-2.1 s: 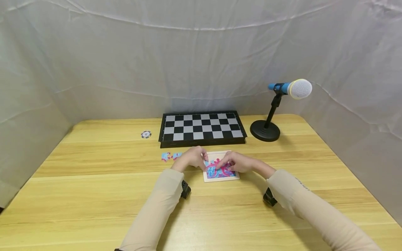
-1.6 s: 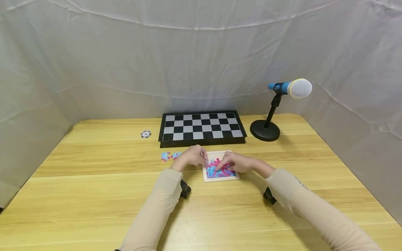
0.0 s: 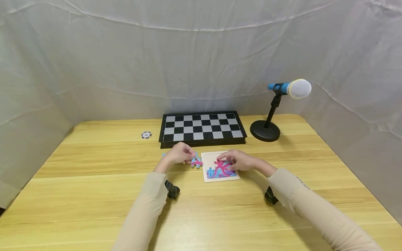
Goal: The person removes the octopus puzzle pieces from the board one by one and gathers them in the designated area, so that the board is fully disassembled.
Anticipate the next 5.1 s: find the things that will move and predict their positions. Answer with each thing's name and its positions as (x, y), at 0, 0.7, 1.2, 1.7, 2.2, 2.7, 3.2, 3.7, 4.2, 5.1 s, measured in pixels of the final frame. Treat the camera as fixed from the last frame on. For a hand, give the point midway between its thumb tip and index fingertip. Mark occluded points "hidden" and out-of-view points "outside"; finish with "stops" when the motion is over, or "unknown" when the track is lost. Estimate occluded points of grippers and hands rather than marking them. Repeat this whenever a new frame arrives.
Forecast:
blue puzzle piece with pink tentacle stripe: (197, 162) (180, 163) (169, 165) (165, 167) stops
left hand: (196, 157) (179, 157) (168, 159) (164, 161) (163, 162) (164, 158) (178, 155) (194, 153) (208, 154) (218, 161)

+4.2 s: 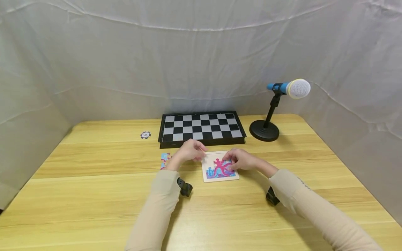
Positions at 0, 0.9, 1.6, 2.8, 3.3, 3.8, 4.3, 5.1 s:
mostly pink octopus puzzle piece: (219, 165) (219, 164) (219, 164) (219, 163) (215, 161) (206, 162) (195, 162) (181, 164)
left hand: (207, 154) (218, 161) (219, 161) (217, 158) (215, 155) (206, 155) (195, 156) (182, 159)

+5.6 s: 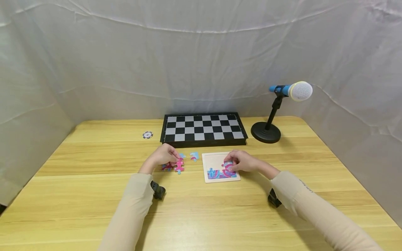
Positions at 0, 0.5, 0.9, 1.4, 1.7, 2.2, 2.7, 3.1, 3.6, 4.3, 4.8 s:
left hand: (180, 160) (180, 159) (182, 157) (190, 157) (194, 157) (204, 157) (216, 157) (224, 160) (226, 163) stops

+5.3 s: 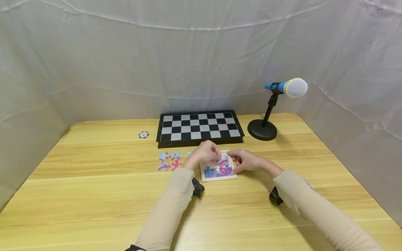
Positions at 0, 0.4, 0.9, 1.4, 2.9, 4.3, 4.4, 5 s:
light blue puzzle piece with pink arc: (223, 162) (215, 161) (205, 162) (194, 163) (193, 168) stops
left hand: (221, 158) (214, 157) (204, 157) (193, 158) (197, 159) (209, 169) stops
right hand: (230, 162) (230, 162) (230, 162) (230, 162) (229, 165) (228, 169) stops

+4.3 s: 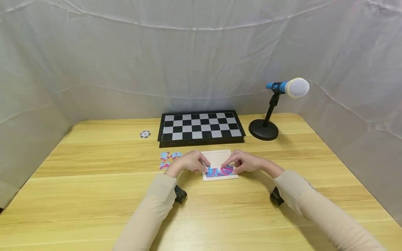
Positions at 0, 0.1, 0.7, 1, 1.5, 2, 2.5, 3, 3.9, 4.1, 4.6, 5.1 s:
blue and purple corner puzzle piece: (210, 172) (210, 172) (210, 172) (210, 172) (211, 171) (211, 170) (205, 171) (198, 170) (178, 172) (175, 173) (168, 174) (165, 177)
left hand: (210, 169) (210, 169) (210, 167) (210, 167) (210, 166) (211, 164) (207, 163) (199, 163) (180, 165) (176, 166) (169, 167) (166, 169)

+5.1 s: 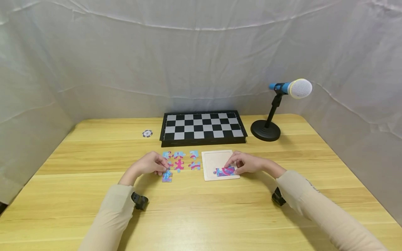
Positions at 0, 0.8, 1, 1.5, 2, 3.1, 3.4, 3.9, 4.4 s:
left hand: (167, 169) (174, 165) (179, 163) (193, 161) (205, 161) (219, 167) stops

